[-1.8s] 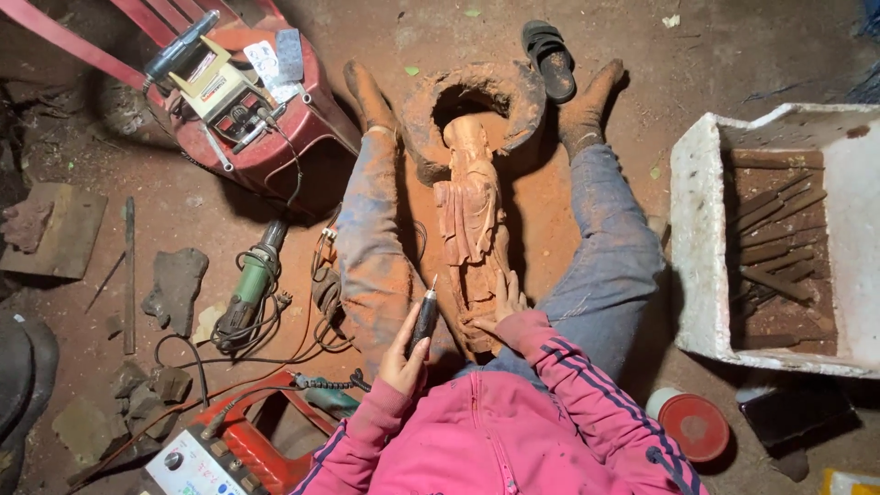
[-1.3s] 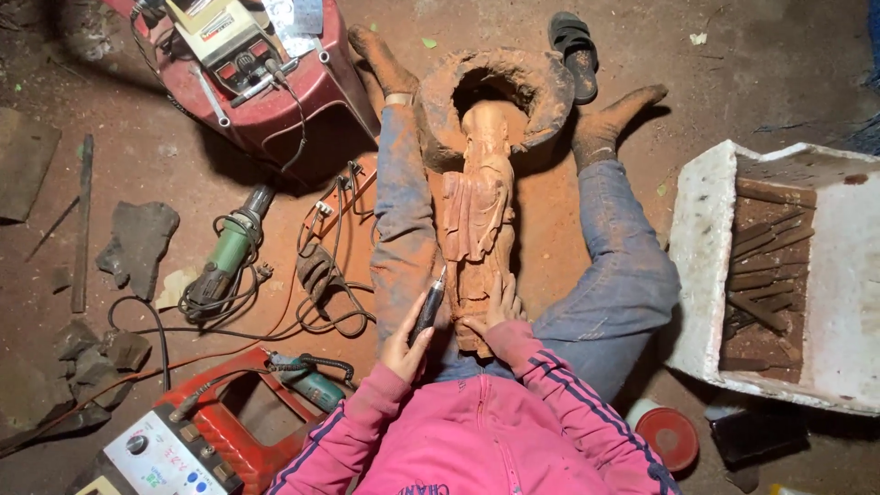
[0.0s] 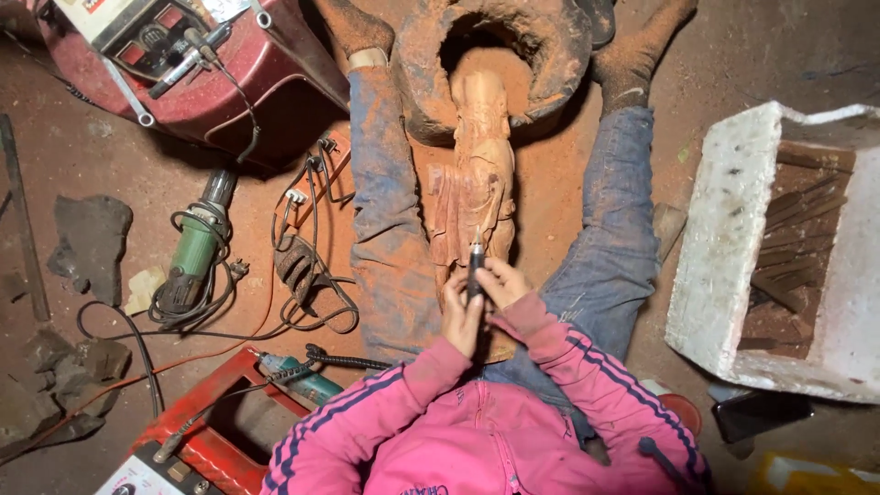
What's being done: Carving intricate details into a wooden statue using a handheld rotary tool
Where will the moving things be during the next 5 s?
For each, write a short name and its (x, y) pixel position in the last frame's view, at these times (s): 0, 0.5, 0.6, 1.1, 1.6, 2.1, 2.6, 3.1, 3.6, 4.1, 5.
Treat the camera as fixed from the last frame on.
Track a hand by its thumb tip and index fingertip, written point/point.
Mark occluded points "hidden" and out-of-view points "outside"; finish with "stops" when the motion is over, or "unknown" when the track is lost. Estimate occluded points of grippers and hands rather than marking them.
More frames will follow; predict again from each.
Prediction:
black pen-style rotary carving tool: (474, 275) (517, 227) (511, 222) (513, 220) (514, 220) (518, 220) (518, 218) (518, 219) (515, 216) (510, 216) (472, 276)
left hand: (477, 299)/(470, 275) (556, 241)/(530, 222) (554, 234)/(530, 217) (560, 228)/(536, 213) (557, 221)/(539, 210) (565, 228)/(548, 213) (557, 219)/(545, 209) (555, 221)/(543, 211) (553, 226)/(536, 214) (549, 230)/(532, 215) (479, 276)/(488, 269)
right hand: (477, 271)/(468, 269) (488, 226)/(502, 225) (489, 224)/(502, 220) (490, 220)/(507, 218) (492, 223)/(508, 221) (495, 223)/(512, 219) (498, 223)/(521, 221) (498, 224)/(521, 222) (491, 214)/(514, 218) (487, 215)/(511, 218) (472, 238)/(476, 259)

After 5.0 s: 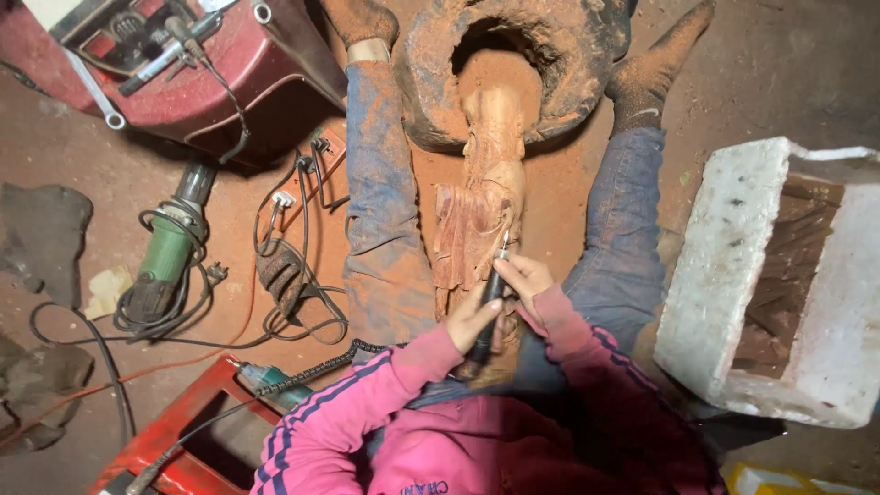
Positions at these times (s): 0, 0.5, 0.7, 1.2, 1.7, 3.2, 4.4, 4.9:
black pen-style rotary carving tool: (490, 302) (449, 243) (451, 236) (447, 235) (448, 235) (452, 230) (437, 254) (435, 249)
left hand: (496, 302)/(505, 293) (455, 256)/(474, 223) (456, 249)/(475, 217) (448, 246)/(471, 218) (439, 249)/(462, 220) (442, 244)/(464, 213) (437, 270)/(452, 234) (433, 263)/(455, 231)
right hand: (492, 264)/(494, 285) (467, 228)/(448, 228) (471, 220)/(454, 223) (471, 218)/(453, 222) (472, 215)/(458, 234) (477, 211)/(461, 224) (449, 237)/(432, 242) (452, 237)/(435, 246)

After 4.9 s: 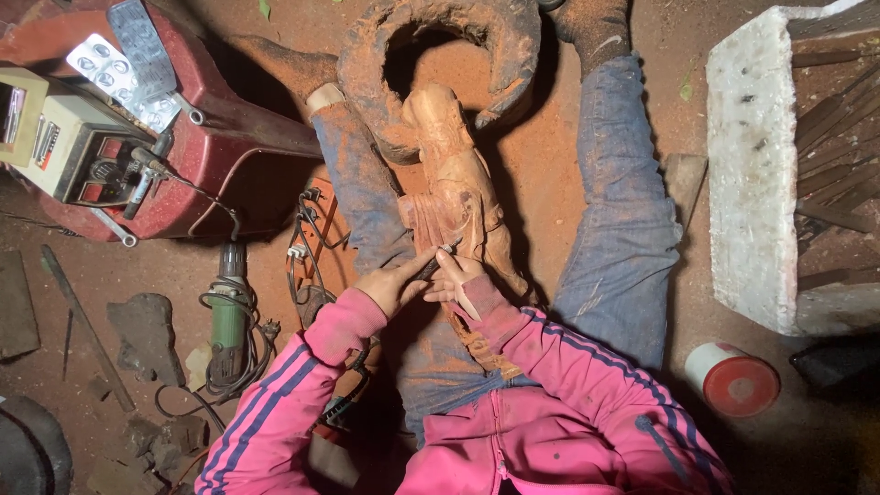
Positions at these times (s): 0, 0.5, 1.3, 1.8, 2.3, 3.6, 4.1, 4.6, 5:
black pen-style rotary carving tool: (425, 269) (424, 263) (450, 297) (463, 293) (463, 291) (452, 291) (442, 295) (443, 284) (438, 287)
left hand: (422, 285)/(434, 248) (418, 278)/(433, 241) (449, 317)/(451, 274) (464, 308)/(458, 267) (464, 306)/(459, 268) (452, 307)/(450, 270) (443, 310)/(441, 271) (444, 300)/(451, 259) (434, 305)/(443, 263)
right hand: (438, 252)/(432, 263) (442, 245)/(431, 256) (453, 270)/(449, 281) (469, 270)/(465, 277) (464, 259)/(465, 282) (455, 261)/(462, 288) (450, 264)/(445, 282) (456, 257)/(449, 270) (453, 263)/(444, 278)

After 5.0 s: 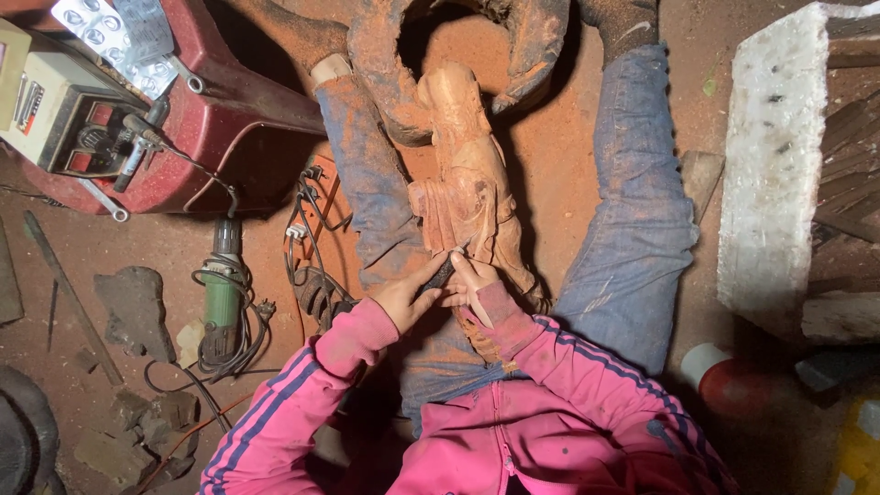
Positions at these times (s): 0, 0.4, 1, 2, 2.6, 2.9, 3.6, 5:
black pen-style rotary carving tool: (439, 278) (441, 296) (466, 312) (520, 305) (493, 283) stops
left hand: (435, 296)/(446, 254) (446, 314)/(443, 266) (467, 332)/(455, 294) (540, 314)/(500, 264) (514, 287)/(493, 247) (515, 284)/(501, 254) (519, 291)/(510, 264) (522, 288)/(504, 251)
right hand: (456, 253)/(444, 268) (451, 268)/(445, 276) (465, 284)/(472, 306) (491, 269)/(508, 281) (456, 244)/(493, 261) stops

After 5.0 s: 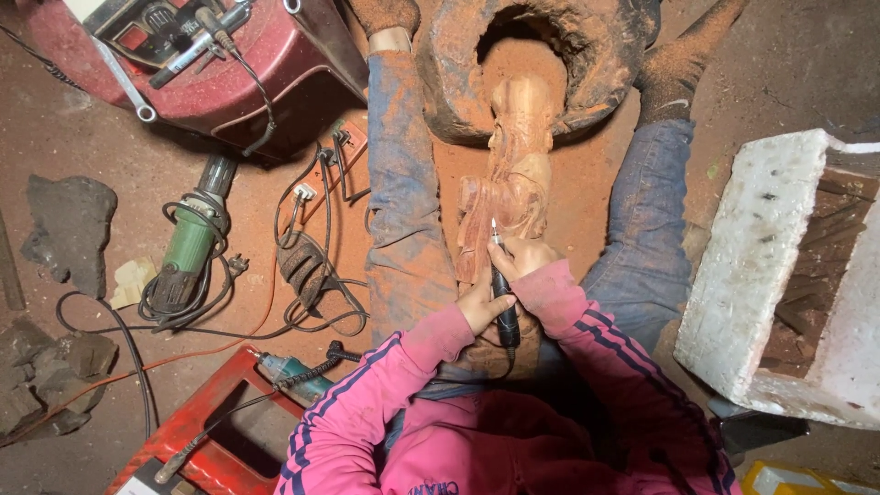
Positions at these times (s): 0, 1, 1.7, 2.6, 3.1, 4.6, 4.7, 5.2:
black pen-style rotary carving tool: (503, 293) (491, 296) (513, 319) (516, 320) (469, 331) (478, 329) stops
left hand: (522, 305)/(508, 266) (502, 300)/(499, 277) (525, 321)/(518, 298) (525, 335)/(520, 325) (459, 345)/(469, 339) (474, 337)/(485, 330) stops
right hand: (484, 244)/(508, 270) (482, 242)/(503, 271) (490, 270)/(515, 293) (522, 285)/(535, 311) (472, 314)/(474, 334) (483, 297)/(488, 323) stops

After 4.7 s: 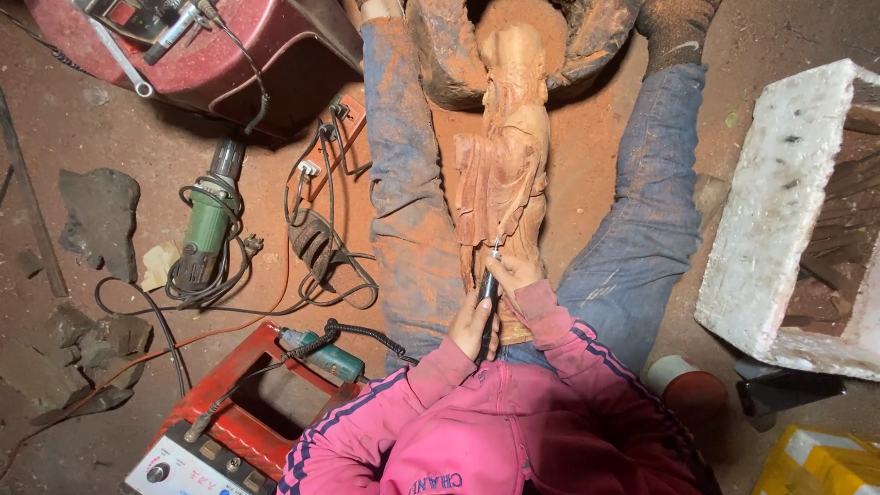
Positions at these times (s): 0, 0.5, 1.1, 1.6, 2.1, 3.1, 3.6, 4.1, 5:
black pen-style rotary carving tool: (487, 292) (490, 292) (487, 288) (485, 287) (483, 285) (475, 291) (471, 271) (467, 267) (466, 253)
left hand: (482, 300)/(494, 292) (486, 300)/(497, 295) (484, 298)/(491, 291) (479, 296)/(489, 293) (477, 295)/(487, 293) (473, 301)/(480, 300) (468, 280)/(470, 291) (463, 277)/(463, 277) (460, 269)/(476, 231)
right hand: (490, 257)/(497, 283) (490, 261)/(494, 285) (489, 255)/(494, 283) (486, 256)/(490, 282) (483, 251)/(489, 281) (478, 262)/(483, 292) (481, 244)/(487, 278) (475, 241)/(478, 273) (481, 227)/(473, 255)

